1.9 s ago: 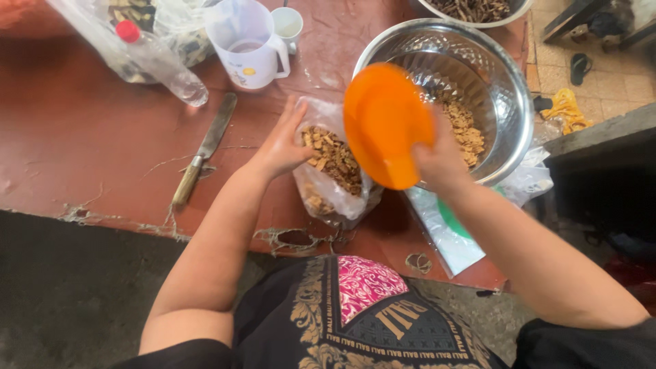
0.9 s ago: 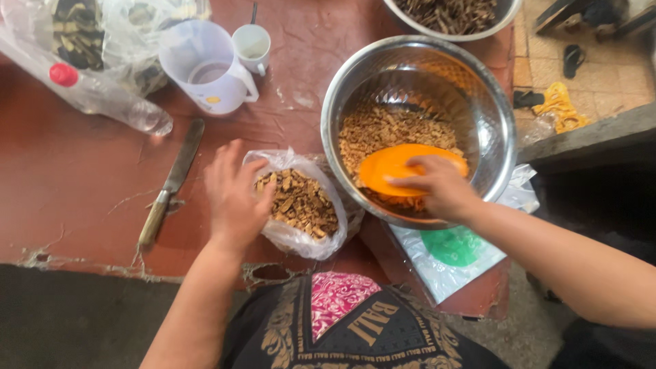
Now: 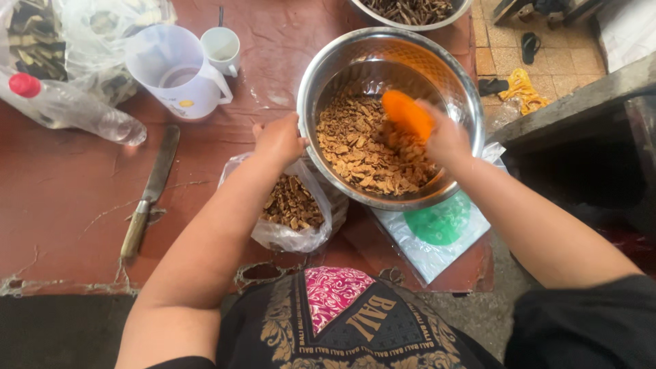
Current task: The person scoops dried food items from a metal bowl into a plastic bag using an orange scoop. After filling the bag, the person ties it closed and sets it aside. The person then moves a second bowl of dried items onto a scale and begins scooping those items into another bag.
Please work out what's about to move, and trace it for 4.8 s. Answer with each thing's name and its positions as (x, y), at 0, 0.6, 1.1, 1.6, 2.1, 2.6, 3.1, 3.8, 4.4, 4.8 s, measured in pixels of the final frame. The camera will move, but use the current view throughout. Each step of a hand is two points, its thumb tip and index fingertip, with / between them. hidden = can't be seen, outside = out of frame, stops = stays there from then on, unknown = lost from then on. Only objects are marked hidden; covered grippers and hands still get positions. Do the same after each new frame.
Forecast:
orange plastic scoop dish: (409, 115) (429, 111) (417, 118) (384, 132) (379, 133) (387, 121) (392, 123) (379, 124) (321, 194) (308, 208)
large steel bowl: (391, 119) (390, 119) (394, 118) (401, 114) (401, 120) (392, 120) (377, 116) stops
clear plastic bag of tan dried pieces: (287, 203) (287, 203) (287, 203) (287, 203) (287, 203) (287, 203) (287, 203) (269, 198) (252, 202) (248, 198)
left hand: (307, 144)/(299, 128) (309, 141)/(300, 119) (315, 139)/(305, 116) (322, 138)/(313, 114) (324, 136)/(315, 110) (305, 138)/(297, 112) (247, 165)/(234, 150) (251, 217)/(237, 199) (251, 241)/(228, 212) (245, 258)/(214, 222)
right hand: (437, 136)/(420, 106) (454, 101)/(459, 84) (440, 98)/(442, 91) (397, 120)/(394, 119) (397, 129)/(392, 128) (416, 113)/(412, 113) (425, 119)/(421, 117) (414, 124)/(408, 117) (357, 183)/(351, 174) (343, 198)/(339, 193)

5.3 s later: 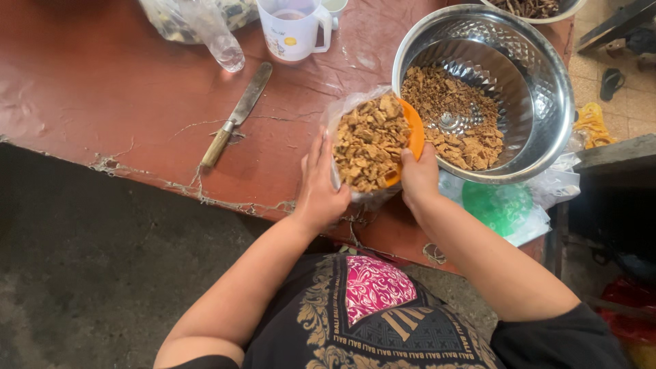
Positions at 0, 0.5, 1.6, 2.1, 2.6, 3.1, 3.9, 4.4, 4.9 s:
orange plastic scoop dish: (380, 142) (381, 139) (433, 128) (520, 120) (537, 96) (453, 86) (494, 105) (502, 102) (468, 134)
left hand: (344, 183)/(325, 134) (352, 169)/(331, 110) (338, 172)/(326, 123) (347, 121)/(333, 90) (349, 102)/(353, 82) (366, 103)/(372, 75) (416, 140)/(421, 112) (425, 148)/(420, 115) (423, 150)/(416, 119)
right hand: (405, 150)/(408, 143) (391, 155)/(403, 134) (456, 156)/(475, 112) (536, 151)/(564, 117) (553, 111)/(568, 83) (457, 92)/(440, 77) (517, 104)/(496, 88) (531, 89)/(512, 76) (499, 120)/(494, 114)

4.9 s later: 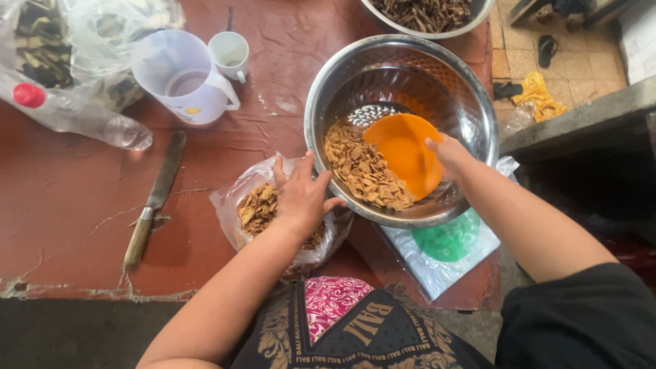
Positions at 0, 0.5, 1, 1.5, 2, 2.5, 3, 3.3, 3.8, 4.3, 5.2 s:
orange plastic scoop dish: (402, 157) (386, 156) (378, 156) (377, 151) (397, 138) (398, 134) (333, 210) (311, 234) (298, 207) (279, 199) (284, 197)
large steel bowl: (401, 131) (403, 135) (403, 134) (403, 135) (383, 131) stops
clear plastic bag of tan dried pieces: (277, 215) (277, 215) (277, 215) (277, 215) (277, 215) (275, 208) (263, 210) (263, 205) (271, 204) (275, 201) (278, 203)
left hand: (343, 205)/(329, 174) (343, 206)/(330, 176) (343, 207)/(329, 177) (342, 211)/(331, 172) (261, 222)/(243, 205) (260, 227)/(243, 213) (248, 264)/(213, 225) (249, 278)/(210, 239) (252, 273)/(210, 233) (254, 259)/(211, 216) (259, 260)/(216, 203)
right hand: (426, 140)/(422, 132) (409, 142)/(409, 136) (398, 143)/(395, 137) (403, 138)/(400, 136) (427, 133)/(421, 128) (433, 134)/(430, 126) (370, 190)/(366, 187) (348, 212)/(339, 206) (332, 194)/(331, 183) (306, 191)/(305, 163) (316, 187)/(307, 147)

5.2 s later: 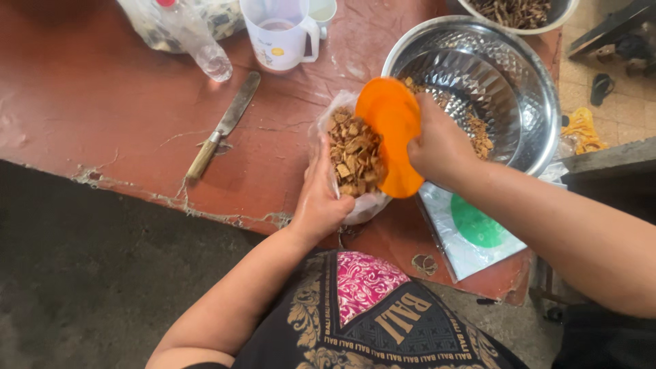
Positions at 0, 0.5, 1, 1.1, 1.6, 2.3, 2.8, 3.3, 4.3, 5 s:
orange plastic scoop dish: (392, 136) (443, 106) (483, 75) (467, 76) (503, 101) (613, 158) (486, 256) (463, 246) stops
large steel bowl: (472, 106) (472, 106) (472, 106) (472, 106) (477, 111) (467, 108) (460, 111) (464, 117) (528, 64) (526, 58)
clear plastic bag of tan dried pieces: (351, 159) (349, 162) (347, 173) stops
left hand: (346, 195)/(321, 133) (337, 197)/(322, 153) (367, 115)/(360, 95) (387, 107)/(385, 86) (390, 89)/(388, 65) (400, 70)/(384, 53) (406, 58)/(396, 46) (406, 67)/(403, 48) (410, 31)/(408, 20) (378, 70)/(382, 50)
right hand: (417, 136)/(418, 97) (485, 113)/(493, 70) (498, 89)/(504, 74) (475, 85)/(474, 70) (524, 120)/(531, 93) (617, 193)/(625, 176) (503, 277)/(510, 270) (533, 220)/(536, 215) (594, 143)/(650, 104) (409, 195)/(395, 201)

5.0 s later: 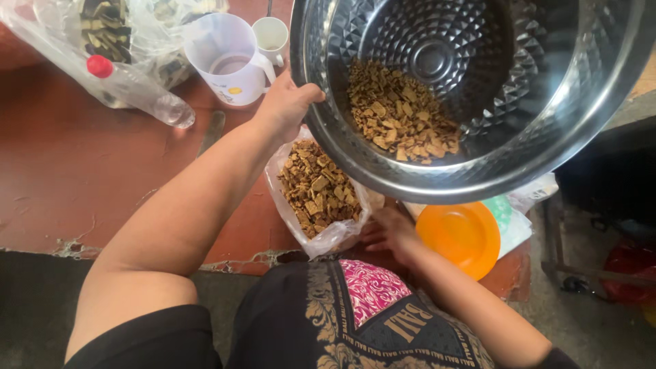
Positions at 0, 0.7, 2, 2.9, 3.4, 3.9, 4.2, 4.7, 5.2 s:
large steel bowl: (466, 59) (453, 33) (409, 76) (443, 81) (462, 59) (462, 54) (467, 51) (457, 58) (437, 52)
clear plastic bag of tan dried pieces: (322, 193) (341, 190) (332, 210) (341, 202) (336, 193) (338, 190) stops
left hand: (322, 95)/(323, 74) (324, 90)/(318, 69) (297, 147)/(293, 125) (310, 189)/(308, 171) (293, 144)/(292, 139) (305, 126)/(296, 127) (307, 106)/(307, 113) (318, 104)/(320, 108) (314, 111)/(318, 107)
right hand: (383, 206)/(373, 213) (430, 142)/(421, 141) (433, 208)/(434, 184) (431, 190)/(428, 179) (431, 184)/(429, 172) (427, 180)/(427, 168) (427, 178)/(429, 163) stops

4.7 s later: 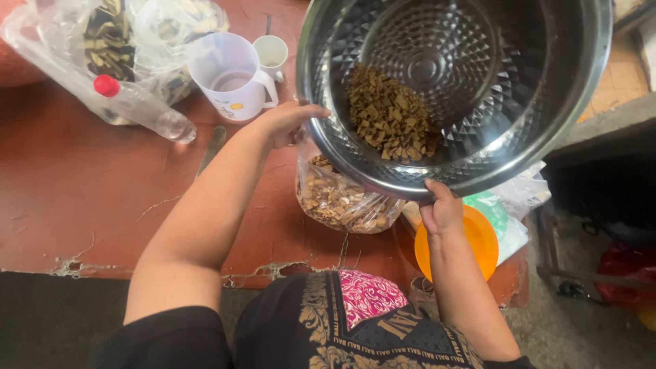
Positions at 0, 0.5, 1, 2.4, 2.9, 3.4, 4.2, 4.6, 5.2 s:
large steel bowl: (451, 66) (432, 57) (445, 55) (451, 81) (444, 83) (433, 78) (415, 98) (397, 125) (398, 121)
clear plastic bag of tan dried pieces: (346, 193) (343, 192) (347, 188) (353, 186) (353, 184) (355, 180) (358, 189) (348, 202) (344, 208)
left hand: (322, 112)/(323, 116) (317, 119)/(321, 115) (325, 123)/(325, 115) (321, 132)/(322, 121) (319, 134)/(318, 124) (315, 132)/(315, 122) (316, 134)/(317, 119) (312, 109)/(312, 98) (308, 102)/(309, 93)
right hand: (429, 181)/(430, 169) (431, 178)/(434, 166) (443, 181)/(449, 174) (451, 180)/(457, 175) (450, 182)/(458, 178) (451, 182)/(460, 176) (447, 182)/(456, 171) (461, 162)/(456, 153) (459, 159)/(463, 145)

